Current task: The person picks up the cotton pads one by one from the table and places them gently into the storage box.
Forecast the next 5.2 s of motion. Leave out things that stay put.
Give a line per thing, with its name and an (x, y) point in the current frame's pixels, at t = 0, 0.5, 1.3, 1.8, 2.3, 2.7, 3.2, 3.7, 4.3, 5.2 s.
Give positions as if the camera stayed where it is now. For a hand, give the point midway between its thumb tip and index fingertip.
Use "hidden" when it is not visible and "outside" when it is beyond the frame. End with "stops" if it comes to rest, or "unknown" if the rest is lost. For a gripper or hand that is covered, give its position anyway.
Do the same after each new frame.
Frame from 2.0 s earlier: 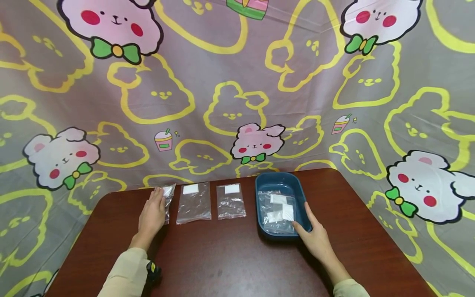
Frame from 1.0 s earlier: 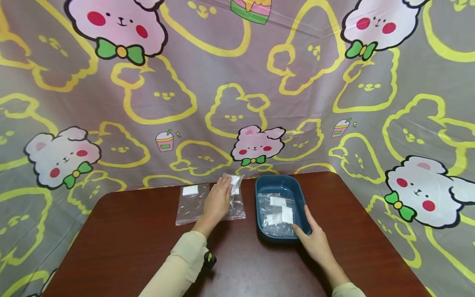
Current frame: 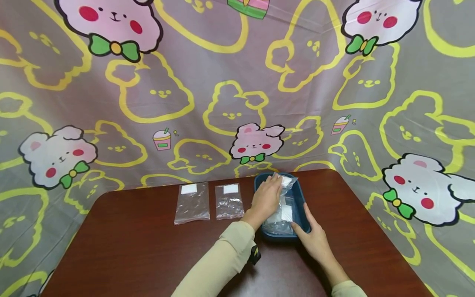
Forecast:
cotton pad in clear plastic bag: (281, 189) (284, 188) (282, 202) (276, 202) stops
left hand: (282, 182) (286, 182) (283, 185) (255, 182) (210, 191) (194, 191) (197, 193) (197, 194) (195, 195) (191, 195)

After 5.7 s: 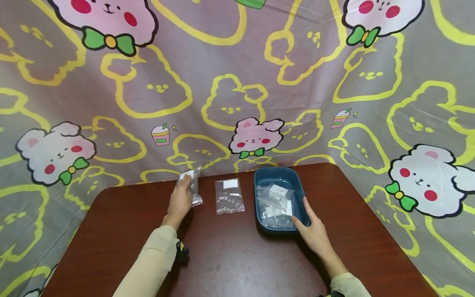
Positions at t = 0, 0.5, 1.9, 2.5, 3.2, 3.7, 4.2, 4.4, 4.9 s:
cotton pad in large clear plastic bag: (189, 188) (185, 181) (245, 184) (273, 187) (279, 189) (278, 198) stops
left hand: (188, 181) (184, 174) (247, 174) (275, 178) (283, 179) (283, 182) (277, 185) (268, 182) (236, 183)

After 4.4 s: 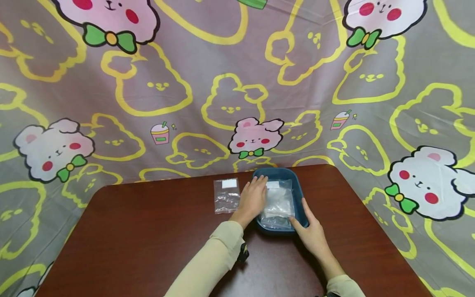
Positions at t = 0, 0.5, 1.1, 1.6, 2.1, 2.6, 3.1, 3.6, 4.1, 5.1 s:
cotton pad in small clear plastic bag: (227, 196) (227, 196) (229, 195) (228, 194) (227, 193) (226, 194) (225, 194) (221, 185) (218, 180) (247, 185)
left hand: (267, 182) (235, 183) (231, 183) (231, 187) (230, 187) (228, 188) (224, 187) (221, 175) (217, 170) (247, 175)

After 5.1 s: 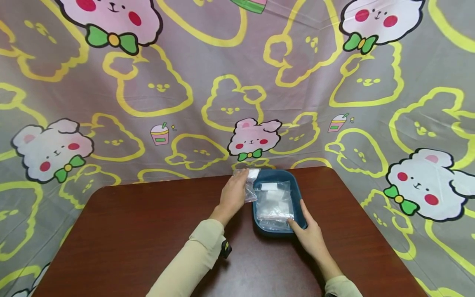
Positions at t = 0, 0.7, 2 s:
cotton pad in small clear plastic bag: (246, 186) (277, 185) (276, 197)
left hand: (246, 176) (277, 178) (278, 180)

